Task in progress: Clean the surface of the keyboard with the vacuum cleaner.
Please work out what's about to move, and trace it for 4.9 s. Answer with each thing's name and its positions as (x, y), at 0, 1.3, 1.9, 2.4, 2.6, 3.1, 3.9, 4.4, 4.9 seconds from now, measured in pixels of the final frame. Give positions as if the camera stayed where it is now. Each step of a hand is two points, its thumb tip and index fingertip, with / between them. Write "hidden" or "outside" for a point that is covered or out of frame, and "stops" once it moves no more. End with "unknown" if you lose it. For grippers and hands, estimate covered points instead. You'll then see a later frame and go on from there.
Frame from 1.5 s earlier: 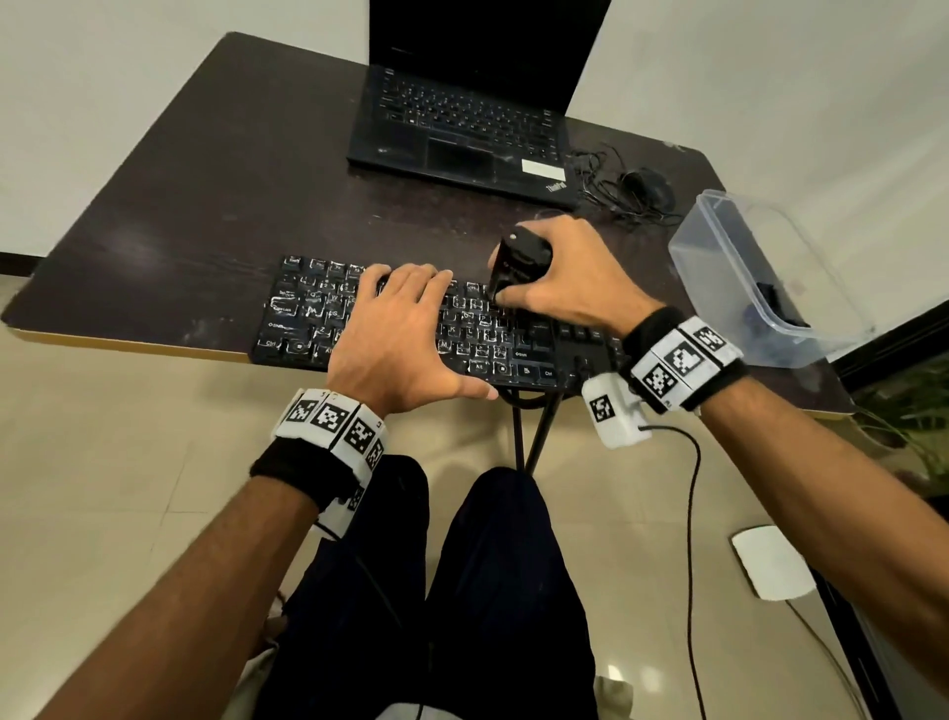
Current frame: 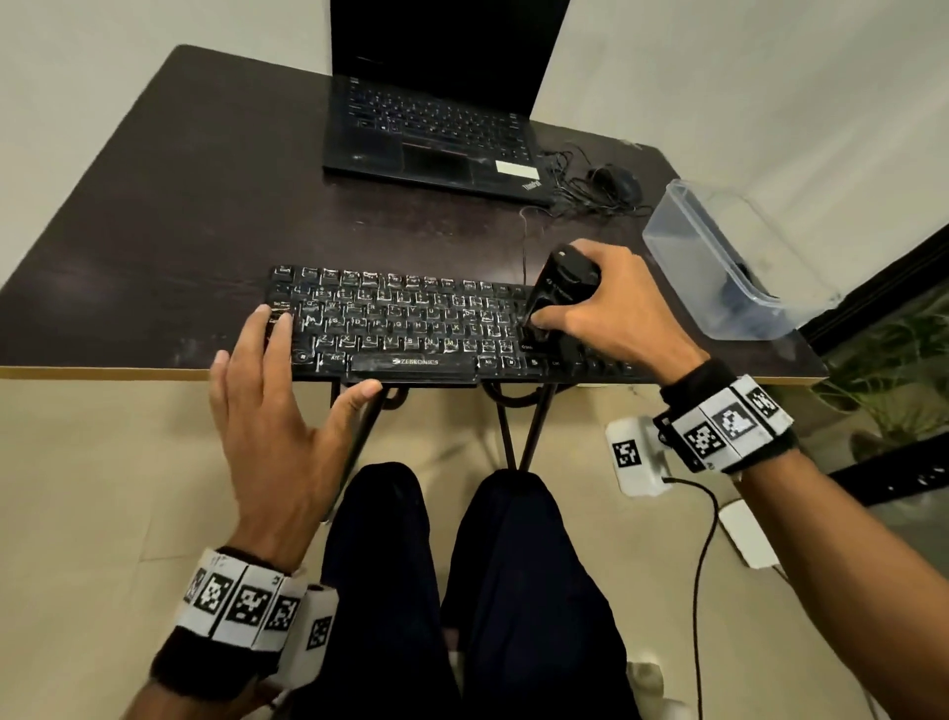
small black handheld vacuum cleaner with brush: (558, 295) (585, 314) (567, 317) (566, 310) (572, 297) (560, 309) (563, 319) (553, 322) (554, 331)
left hand: (364, 378)/(280, 323) (343, 388)/(267, 326) (407, 376)/(298, 310) (400, 377)/(302, 320) (402, 379)/(302, 321) (401, 378)/(301, 320) (399, 378)/(289, 317) stops
right hand: (536, 319)/(557, 295) (564, 335)/(578, 308) (548, 338)/(560, 312) (547, 335)/(566, 277) (558, 316)/(609, 229) (544, 334)/(568, 259) (542, 335)/(575, 264) (532, 331)/(566, 268) (535, 343)/(566, 277)

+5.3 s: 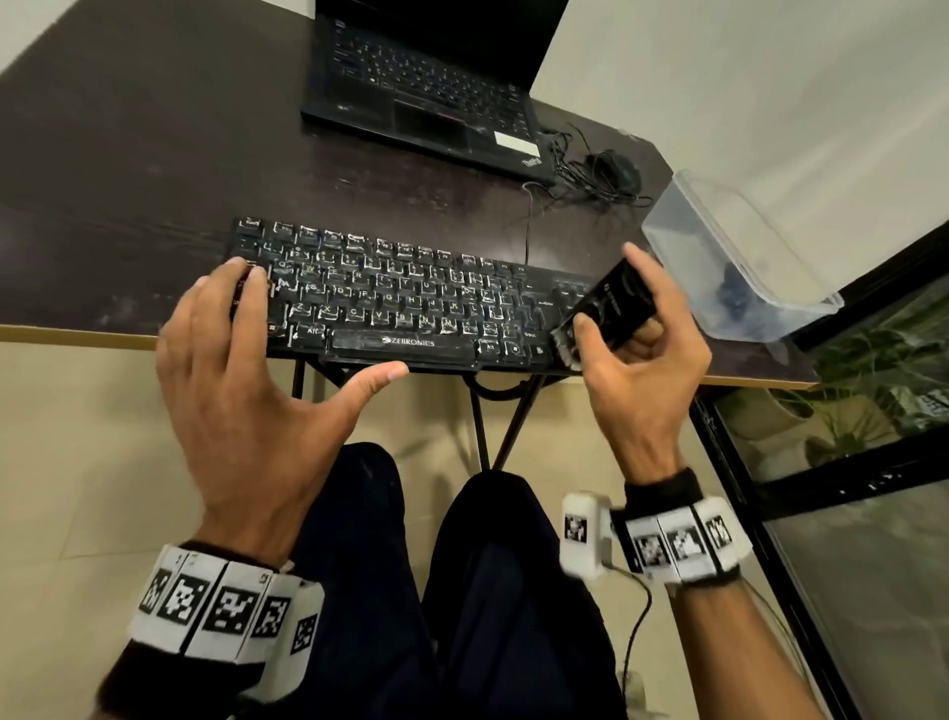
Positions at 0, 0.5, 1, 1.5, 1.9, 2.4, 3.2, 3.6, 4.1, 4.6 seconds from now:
small black handheld vacuum cleaner with brush: (608, 312) (574, 309) (538, 325) (538, 279) (537, 272) (548, 306) (545, 256) (535, 244) (534, 279) (516, 229)
right hand: (580, 323)/(625, 255) (549, 328)/(589, 251) (518, 343)/(553, 260) (520, 290)/(550, 212) (519, 292)/(551, 214) (517, 322)/(554, 245) (529, 275)/(553, 190) (514, 266)/(534, 181) (510, 296)/(533, 212) (498, 249)/(510, 162)

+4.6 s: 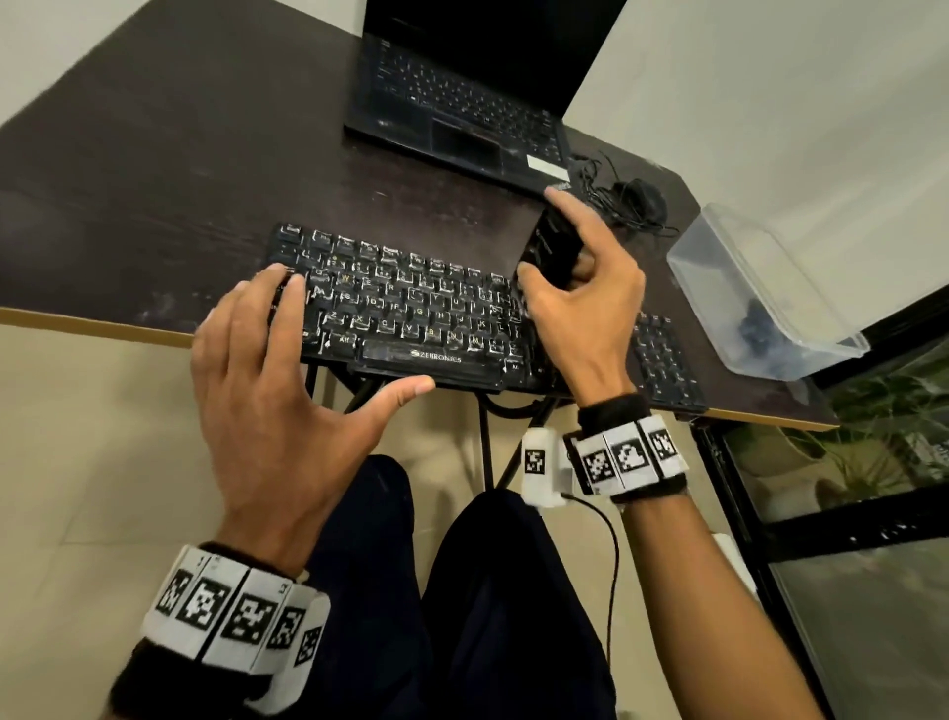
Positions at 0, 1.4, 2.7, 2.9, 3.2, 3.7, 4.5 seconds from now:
small black handheld vacuum cleaner with brush: (549, 254) (556, 243) (539, 237) (531, 241) (531, 236) (519, 234) (530, 235)
right hand: (530, 272)/(548, 190) (527, 258)/(557, 203) (515, 252)/(524, 225) (508, 252)/(514, 226) (509, 247)/(515, 221) (493, 246)/(499, 219) (506, 251)/(511, 224)

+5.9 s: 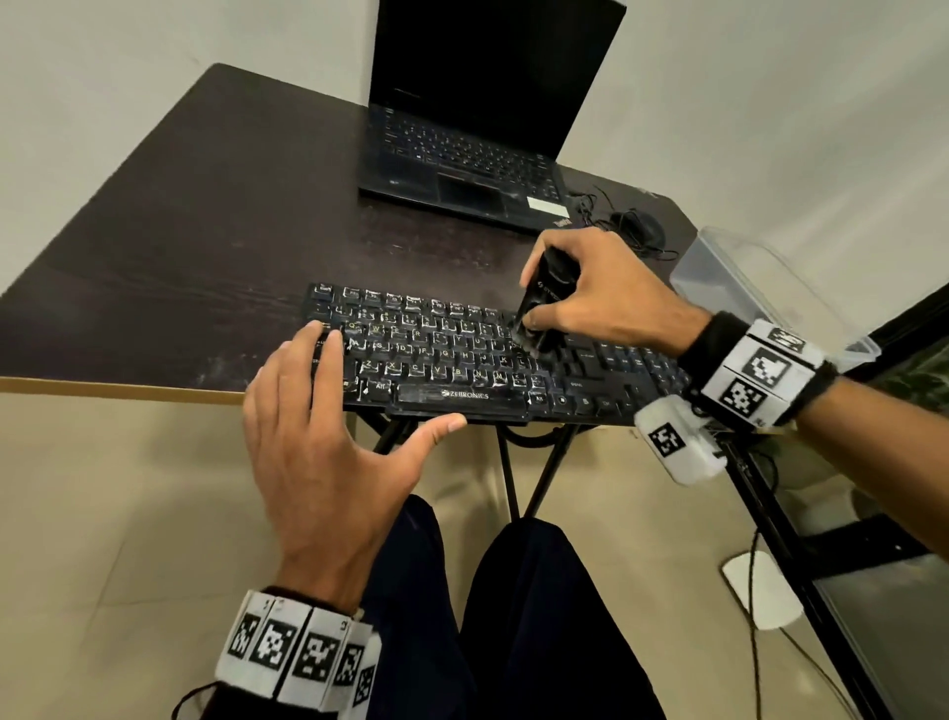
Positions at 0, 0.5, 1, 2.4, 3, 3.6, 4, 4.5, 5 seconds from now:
small black handheld vacuum cleaner with brush: (546, 300) (534, 302) (566, 314) (558, 338) (567, 321) (558, 345) (563, 369) (553, 378) (540, 361)
right hand: (524, 321)/(526, 293) (518, 324)/(519, 296) (544, 327)/(549, 300) (543, 369)/(538, 315) (541, 346)/(547, 276) (533, 363)/(547, 316) (533, 386)/(549, 343) (524, 394)/(538, 351) (516, 381)/(525, 336)

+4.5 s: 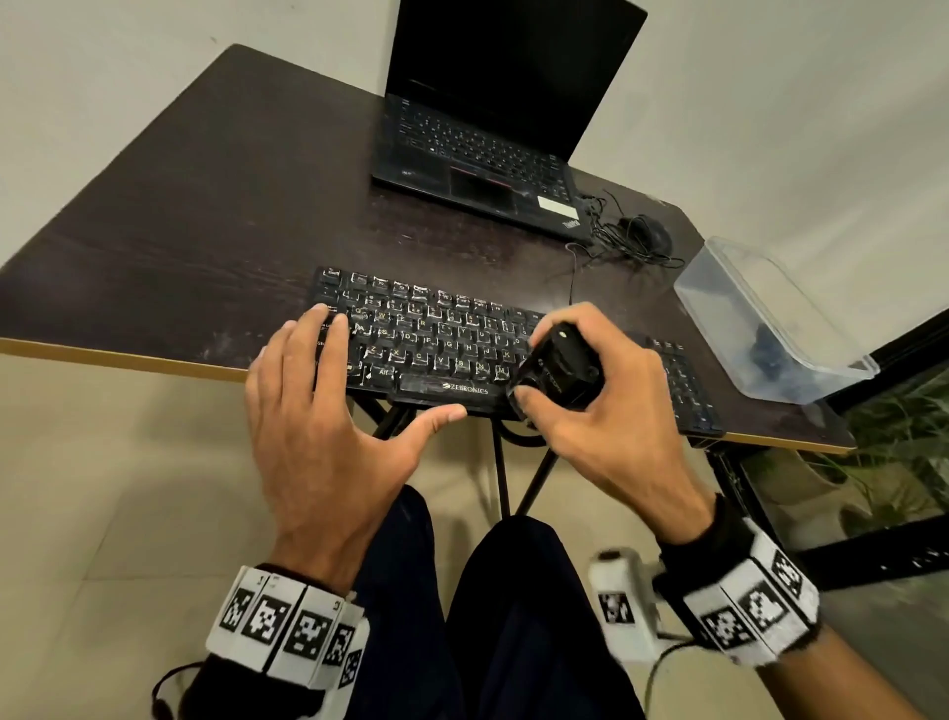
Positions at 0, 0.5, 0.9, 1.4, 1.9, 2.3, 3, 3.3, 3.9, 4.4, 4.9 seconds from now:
small black handheld vacuum cleaner with brush: (556, 373) (545, 355) (539, 336) (525, 347) (542, 320) (537, 320) (531, 283) (530, 282) (523, 268) (516, 266) (495, 265)
right hand: (527, 388)/(543, 345) (519, 374)/(531, 330) (511, 352)/(525, 308) (497, 374)/(507, 327) (517, 342)/(529, 298) (510, 348)/(516, 304) (507, 309)/(515, 260) (508, 307)/(513, 260) (501, 296)/(506, 249) (495, 290)/(501, 243) (475, 294)/(476, 245)

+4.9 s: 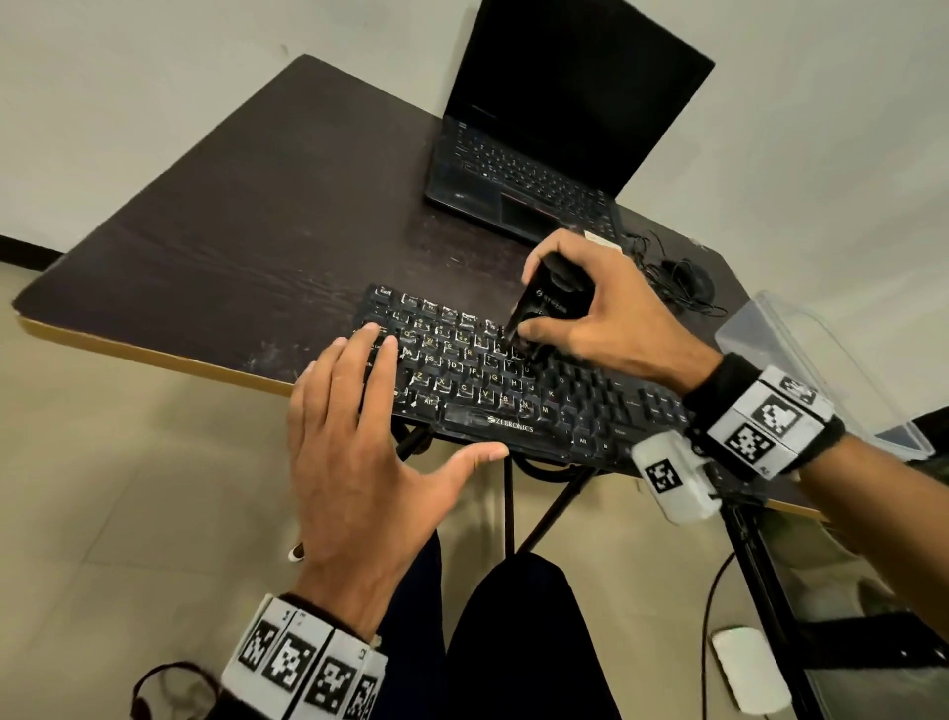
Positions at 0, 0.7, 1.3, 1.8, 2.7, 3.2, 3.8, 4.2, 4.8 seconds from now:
small black handheld vacuum cleaner with brush: (549, 301) (542, 295) (515, 301) (515, 285) (477, 284) (532, 312) (558, 341) (569, 372) (581, 391)
right hand: (524, 328)/(532, 279) (516, 321)/(526, 274) (494, 329)/(498, 281) (490, 310)/(495, 264) (460, 312)/(462, 265) (505, 335)/(515, 287) (532, 368)/(541, 320) (538, 397)/(550, 349) (552, 416)/(567, 370)

